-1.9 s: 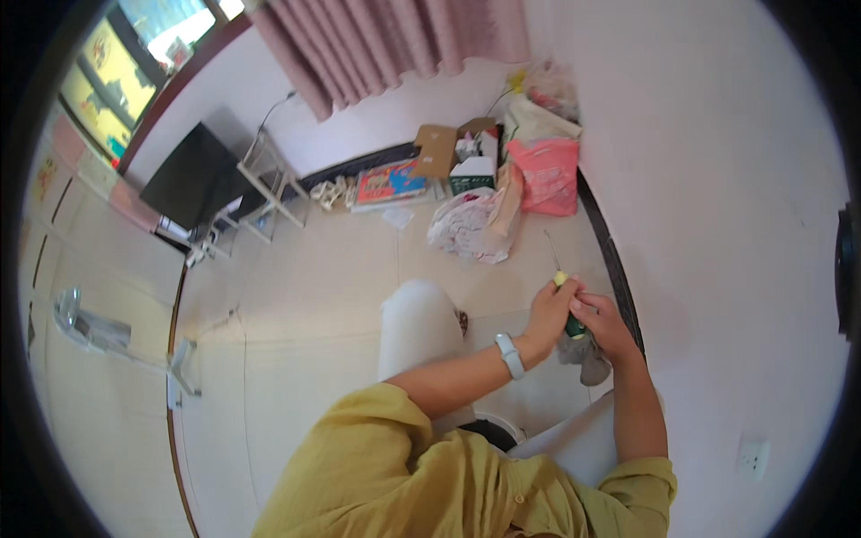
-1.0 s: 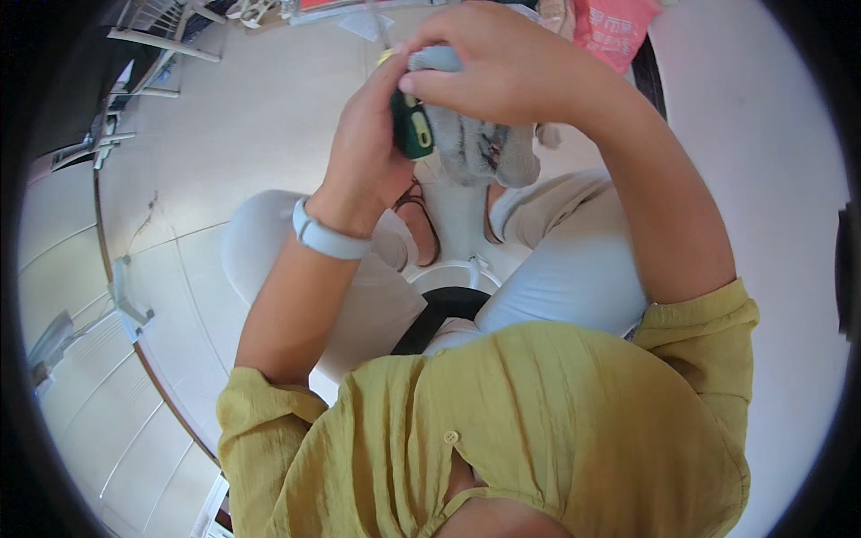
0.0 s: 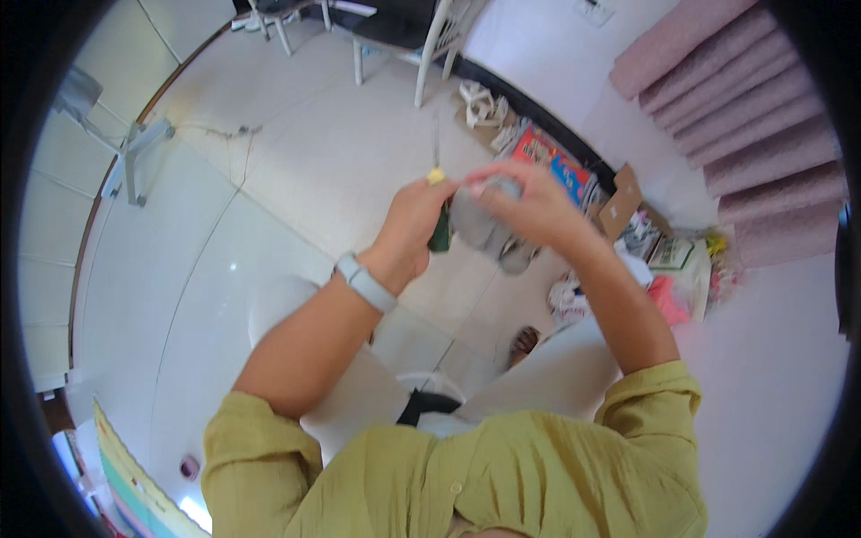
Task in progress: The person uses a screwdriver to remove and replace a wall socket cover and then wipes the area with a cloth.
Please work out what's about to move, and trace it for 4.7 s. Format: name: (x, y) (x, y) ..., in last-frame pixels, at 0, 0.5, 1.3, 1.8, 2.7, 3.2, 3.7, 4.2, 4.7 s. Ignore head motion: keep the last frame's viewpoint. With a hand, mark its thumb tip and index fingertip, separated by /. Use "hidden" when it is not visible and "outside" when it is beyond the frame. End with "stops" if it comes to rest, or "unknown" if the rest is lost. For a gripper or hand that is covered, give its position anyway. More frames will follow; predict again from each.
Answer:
green and yellow screwdriver: (437, 180) (416, 163) (430, 105) (465, 97) (540, 80) (557, 47) (537, 25) (543, 28) (549, 35)
grey cloth: (490, 226) (454, 200) (488, 135) (515, 121) (566, 90) (568, 68) (550, 44) (550, 47) (551, 55)
left hand: (460, 180)/(463, 190) (431, 160)/(437, 165) (456, 107)/(464, 112) (490, 99)/(494, 109) (556, 85)/(558, 92) (570, 49)/(568, 41) (552, 25)/(548, 31) (557, 28)/(551, 33) (559, 36)/(551, 38)
right hand: (476, 192)/(473, 180) (439, 181)/(435, 164) (510, 104)/(509, 95) (513, 89)/(509, 85) (566, 75)/(568, 75) (580, 43)/(570, 44) (588, 26)/(577, 30) (595, 16)/(587, 23) (595, 16)/(587, 24)

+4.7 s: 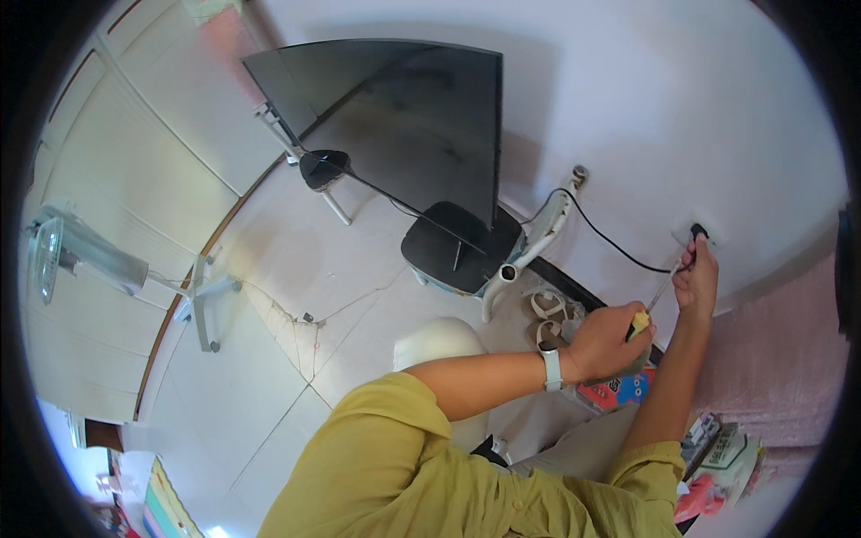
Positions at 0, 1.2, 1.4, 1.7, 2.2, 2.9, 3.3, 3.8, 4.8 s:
green and yellow screwdriver: (640, 321) (603, 320) (613, 329) (622, 299) (653, 273) (651, 230) (652, 246) (657, 260) (644, 268)
grey cloth: (632, 366) (604, 369) (610, 375) (628, 373) (678, 312) (687, 243) (686, 268) (684, 281) (658, 299)
black power plug with cord: (698, 233) (545, 305) stops
left hand: (652, 330)/(642, 323) (626, 332)/(619, 325) (628, 341)/(622, 336) (641, 308)/(639, 306) (679, 286)/(674, 275) (680, 234)/(670, 228) (678, 253)/(670, 245) (682, 271)/(674, 264) (665, 280)/(660, 274)
right hand: (703, 231)/(693, 247) (624, 302)/(611, 301) (639, 310)/(622, 304) (653, 308)/(640, 303) (705, 304)/(698, 299) (699, 233)/(706, 240) (706, 258)/(715, 259) (702, 257)/(706, 262) (667, 289)/(675, 282)

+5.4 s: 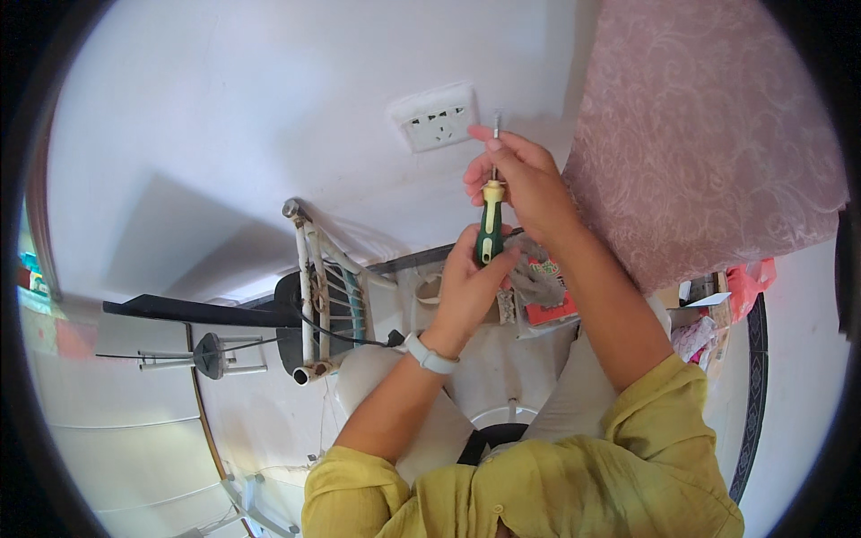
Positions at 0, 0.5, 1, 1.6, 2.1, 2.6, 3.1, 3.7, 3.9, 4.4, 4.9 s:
green and yellow screwdriver: (492, 196) (505, 200) (517, 244) (507, 244) (505, 245) (507, 241) (504, 240) (504, 238) (504, 243) (503, 247) (508, 235)
grey cloth: (533, 273) (529, 255) (499, 307) (507, 289) stops
left hand: (513, 255)/(511, 237) (525, 256)/(514, 231) (486, 217)/(496, 207) (491, 222)/(503, 217) (493, 222)/(506, 218) (494, 218)/(507, 217) (488, 218)/(502, 215) (488, 217)/(501, 215) (487, 220)/(499, 217) (486, 221)/(500, 219) (492, 218)/(503, 216)
right hand: (490, 141)/(466, 142) (496, 125)/(461, 153) (473, 146)/(463, 176) (461, 132)/(462, 164) (462, 132)/(463, 164) (461, 128)/(464, 160) (455, 120)/(463, 163) (457, 121)/(461, 158) (456, 124)/(460, 159) (456, 128)/(460, 163) (468, 124)/(471, 166)

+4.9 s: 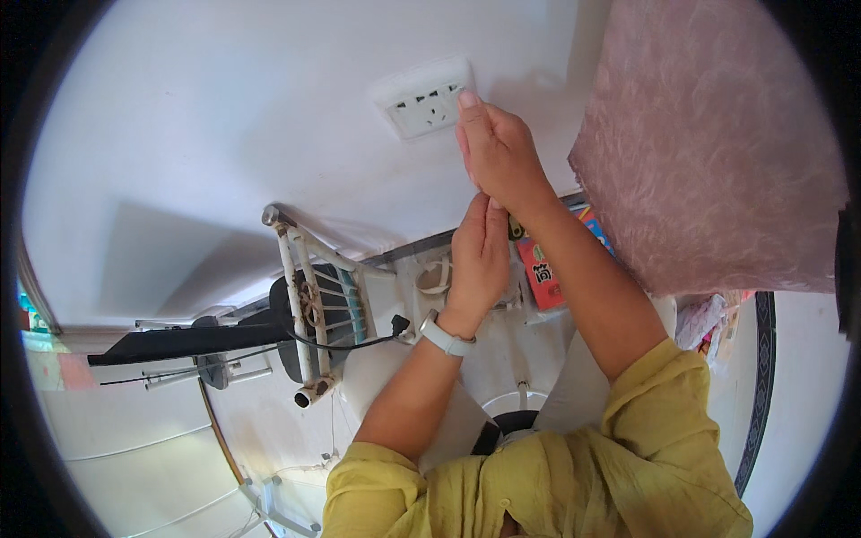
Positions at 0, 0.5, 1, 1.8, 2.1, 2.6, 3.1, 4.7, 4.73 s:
left hand: (495, 207)/(506, 202) (495, 207)/(505, 209) (493, 206)/(505, 206) (492, 214)/(505, 211) (495, 213)/(507, 209) (495, 217)/(513, 211) (498, 213)/(511, 208) (502, 210)/(527, 213) (500, 209)/(525, 213)
right hand: (462, 102)/(469, 149) (467, 100)/(468, 149) (463, 108)/(463, 150) (450, 115)/(460, 157) (450, 116)/(463, 160) (435, 137)/(452, 172) (435, 136)/(456, 169) (430, 141)/(454, 160) (429, 142)/(453, 160)

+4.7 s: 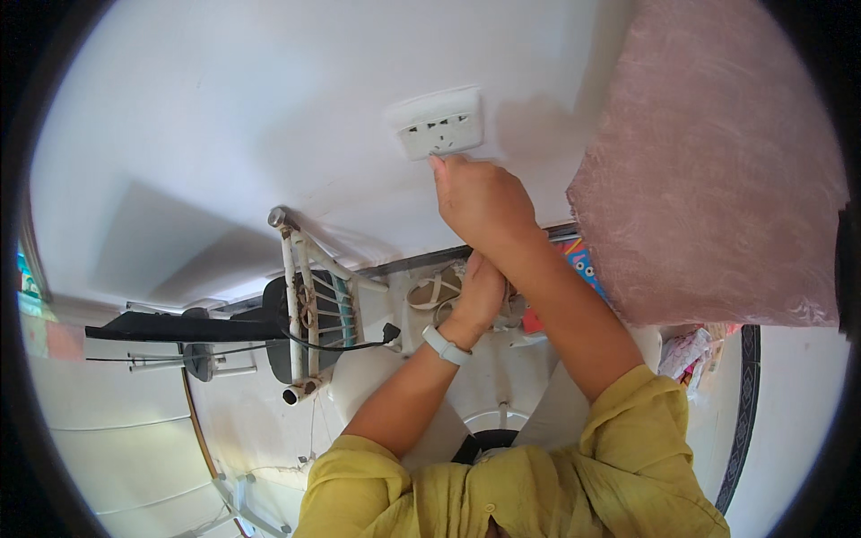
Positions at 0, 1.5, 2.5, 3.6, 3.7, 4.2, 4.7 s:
grey cloth: (511, 312) (510, 318) (493, 310) hidden hidden hidden hidden
left hand: (497, 234)/(520, 239) (511, 243)/(522, 239) (456, 236)/(472, 227) (458, 242)/(475, 234) (458, 242)/(476, 235) (463, 243)/(479, 239) (468, 246)/(481, 234)
right hand: (437, 164)/(457, 183) (438, 164)/(457, 180) (405, 154)/(420, 187) (423, 149)/(429, 187) (422, 146)/(428, 187) (428, 153)/(433, 189) (429, 155)/(438, 197)

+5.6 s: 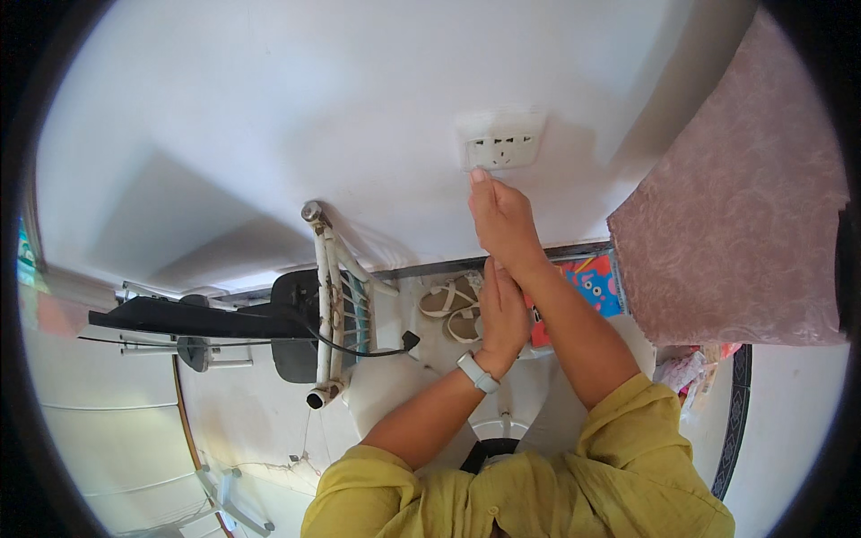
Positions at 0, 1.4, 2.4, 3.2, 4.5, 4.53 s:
right hand: (477, 167)/(480, 208) (476, 151)/(475, 198) (477, 156)/(474, 202) (475, 158)/(472, 203) (472, 156)/(464, 175) (472, 156)/(465, 175)

